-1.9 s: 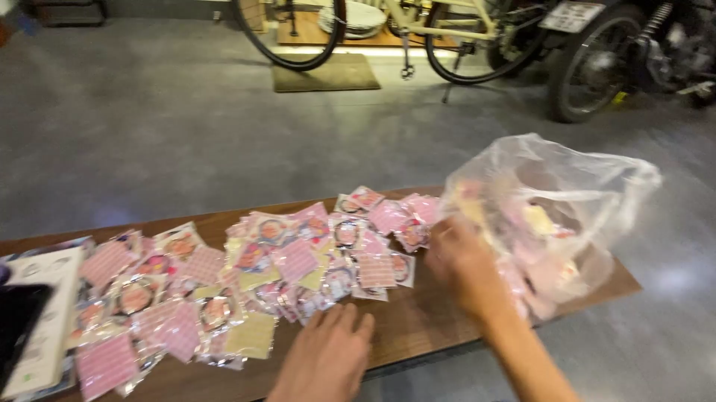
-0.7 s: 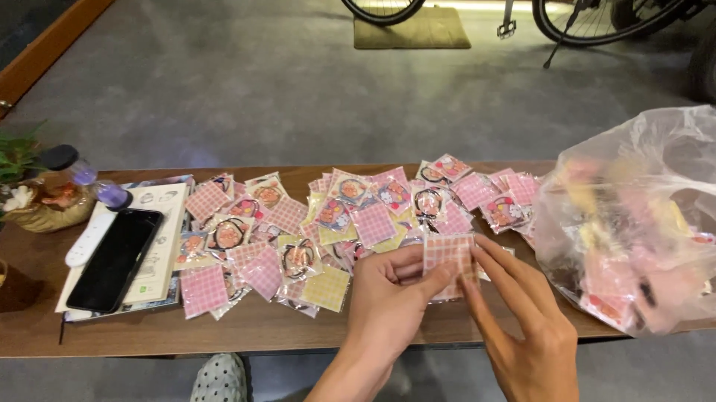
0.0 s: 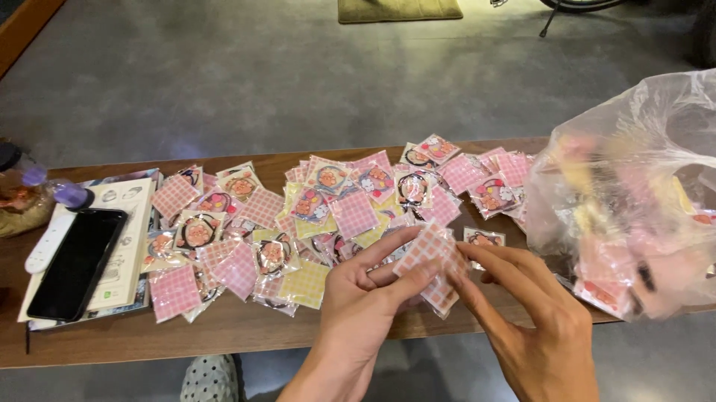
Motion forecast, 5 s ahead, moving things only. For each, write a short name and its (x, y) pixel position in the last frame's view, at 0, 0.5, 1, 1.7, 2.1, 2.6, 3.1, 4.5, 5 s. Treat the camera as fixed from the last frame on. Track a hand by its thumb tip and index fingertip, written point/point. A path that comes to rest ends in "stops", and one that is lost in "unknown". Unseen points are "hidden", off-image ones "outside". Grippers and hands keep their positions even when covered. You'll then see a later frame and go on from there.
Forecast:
pink checkered packet: (432, 268) (440, 276) (448, 283) (459, 283) (456, 279) (448, 267) (445, 274) (476, 287) (469, 280)
left hand: (435, 269)/(423, 227) (450, 273)/(445, 251) (459, 281)/(470, 269) (452, 282)/(451, 266) (450, 286)/(444, 262) (433, 279)/(435, 256) (444, 287)/(437, 241) (476, 296)/(479, 285) (458, 270)/(470, 284)
right hand: (456, 279)/(461, 247) (454, 294)/(460, 261) (462, 289)/(467, 259) (507, 264)/(498, 250) (521, 254)/(501, 257) (491, 257)/(460, 252) (583, 235)/(568, 255) (483, 256)/(468, 274) (490, 258)/(477, 264)

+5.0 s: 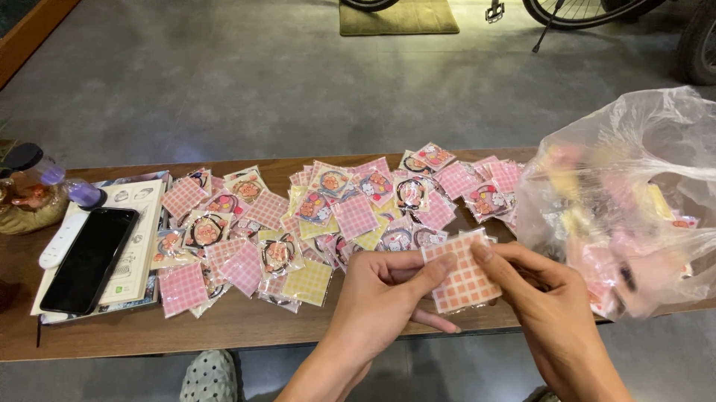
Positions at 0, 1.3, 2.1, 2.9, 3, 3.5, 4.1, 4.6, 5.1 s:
pink checkered packet: (461, 274) (415, 254) (396, 220) (394, 190) (394, 189) (449, 254) (480, 243) (504, 235) (504, 235)
dark brown hair tie: hidden (507, 284) (518, 252) (472, 241) (463, 239) stops
left hand: (451, 262)/(461, 276) (409, 242)/(416, 237) (379, 217)/(382, 207) (412, 212)/(399, 204) (411, 211)/(400, 204) (436, 221)/(449, 257) (420, 210)/(363, 191) (406, 203)/(401, 196) (414, 207)/(439, 228)
right hand: (481, 254)/(469, 259) (507, 252)/(492, 254) (522, 258)/(507, 256) (534, 233)/(501, 219) (532, 233)/(502, 221) (483, 246)/(450, 258) (566, 227)/(559, 226) (549, 225)/(503, 227) (479, 251)/(511, 218)

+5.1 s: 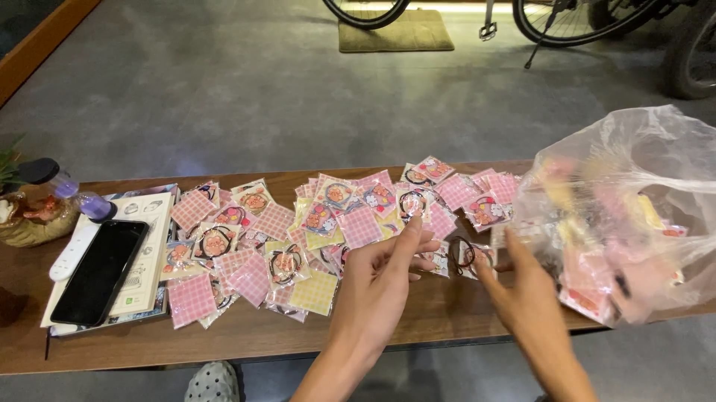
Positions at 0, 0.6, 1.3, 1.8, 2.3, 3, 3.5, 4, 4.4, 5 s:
pink checkered packet: (500, 246) (451, 246) (646, 206) hidden hidden hidden hidden hidden hidden hidden
dark brown hair tie: (461, 254) (587, 233) (664, 221) (578, 263) (578, 263) (468, 372) (447, 384) (392, 378) (453, 279) (471, 253)
left hand: (417, 220)/(439, 239) (424, 247)/(437, 264) (436, 290)/(432, 317) (433, 287)/(423, 320) (445, 292)/(413, 324) (371, 347)/(353, 341) (381, 348)/(365, 338) (378, 335)/(365, 332) (404, 259)/(373, 301) (451, 299)/(466, 247)
right hand: (477, 261)/(506, 229) (463, 227)/(456, 222) (663, 219)/(676, 199) (619, 223)/(614, 216) (493, 345)/(502, 319) outside/(469, 397) (442, 391)/(440, 379) (391, 391)/outside (438, 295)/(429, 323) (496, 242)/(474, 253)

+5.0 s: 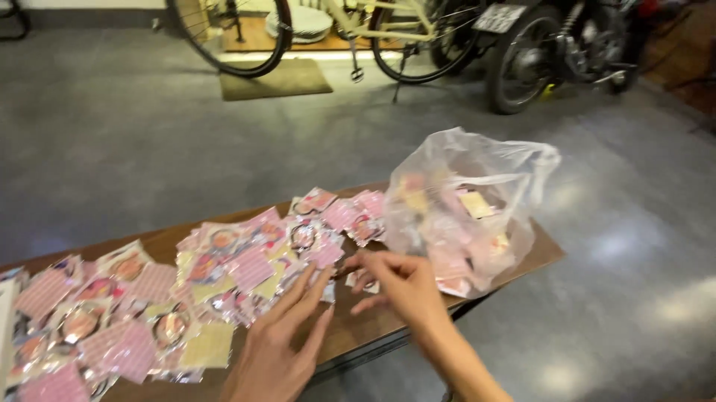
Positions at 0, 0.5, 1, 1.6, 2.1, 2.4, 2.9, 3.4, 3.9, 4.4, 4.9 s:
yellow checkered packet: (364, 281) (364, 281) (369, 278) (322, 292) (310, 282) (312, 292) (321, 292) (326, 295) (327, 293) (320, 289) (316, 293)
left hand: (329, 315)/(333, 266) (307, 362)/(311, 315) (297, 355)/(298, 321) (325, 293)/(329, 302) (323, 281)/(299, 321) (324, 287)/(335, 284) (327, 299)/(336, 284) (327, 296)/(334, 285) (328, 295)/(333, 285) (325, 294)/(325, 282) (319, 297)/(307, 272)
right hand: (359, 256)/(347, 270) (465, 205)/(470, 190) (383, 293)/(371, 265) (339, 297)/(346, 255) (332, 294)/(331, 261) (333, 301)/(335, 267) (340, 298)/(341, 279) (350, 284)/(348, 276) (368, 266)/(374, 258) (352, 267)/(335, 271) (413, 242)/(404, 247)

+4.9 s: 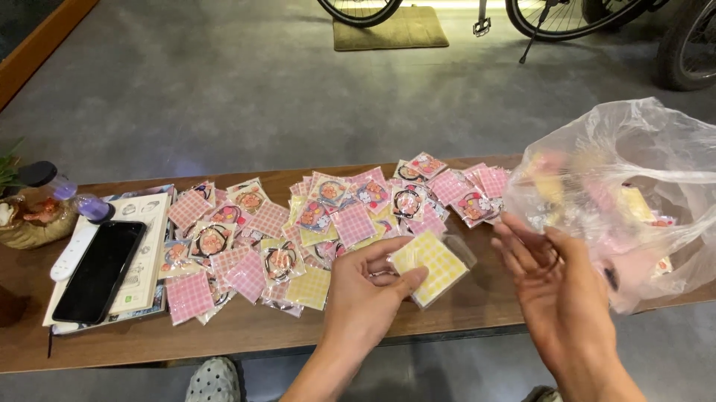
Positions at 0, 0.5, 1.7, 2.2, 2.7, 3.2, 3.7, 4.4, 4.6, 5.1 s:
yellow checkered packet: (428, 268) (432, 253) (458, 273) (458, 273) (442, 269) (435, 276) (424, 270) (445, 287) (440, 281) (458, 253)
dark maroon hair tie: hidden hidden hidden hidden hidden hidden (520, 327) (495, 289) (488, 278) (470, 251)
left hand: (424, 270)/(413, 241) (428, 264)/(420, 245) (444, 272)/(438, 269) (449, 271)/(444, 271) (435, 256)/(435, 267) (438, 254)/(438, 272) (405, 249)/(423, 247) (421, 323)/(440, 304) (432, 273)/(452, 256) (434, 253)/(418, 219)
right hand: (546, 234)/(534, 237) (459, 266)/(453, 264) (457, 256)/(500, 289) (463, 252)/(518, 287) (463, 256)/(452, 267) (454, 261)/(464, 292) (503, 239)/(483, 247) (477, 249)/(427, 253) (467, 261)/(446, 252) (506, 234)/(481, 238)

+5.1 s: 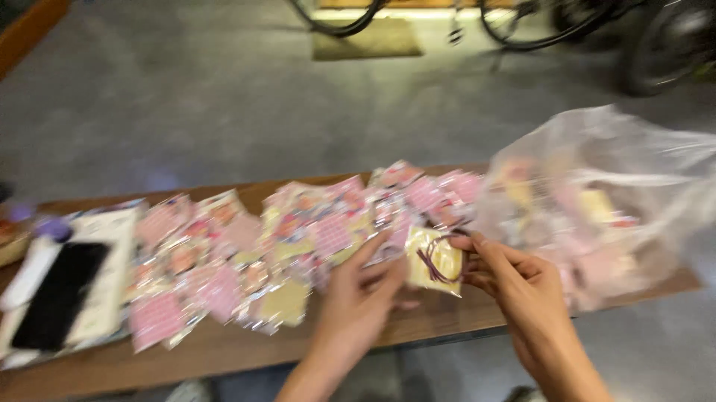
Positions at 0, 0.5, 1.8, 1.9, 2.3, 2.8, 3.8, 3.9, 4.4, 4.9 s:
yellow checkered packet: (433, 260) (616, 201) (622, 270) stops
dark maroon hair tie: (442, 259) (664, 209) hidden hidden hidden hidden hidden hidden hidden hidden
pink checkered packet: hidden hidden (401, 204) (372, 217) (329, 281) (328, 265) (372, 290) (370, 290) (387, 293) (396, 304)
left hand: (407, 262)/(392, 229) (397, 261)/(387, 235) (413, 222)/(392, 198) (376, 228)/(365, 213) (344, 295)/(321, 264) (332, 289)/(302, 249) (375, 288)/(368, 275) (371, 287)/(366, 274) (393, 294)/(389, 275) (402, 307)/(398, 284)
right hand: (476, 241)/(453, 246) (663, 214)/(641, 207) (438, 222)/(444, 203) (418, 249)/(426, 218) (377, 297)/(379, 269) (374, 263)/(372, 249) (380, 302)/(380, 274) (380, 304)/(386, 278) (399, 295)/(398, 281) (411, 306)/(407, 295)

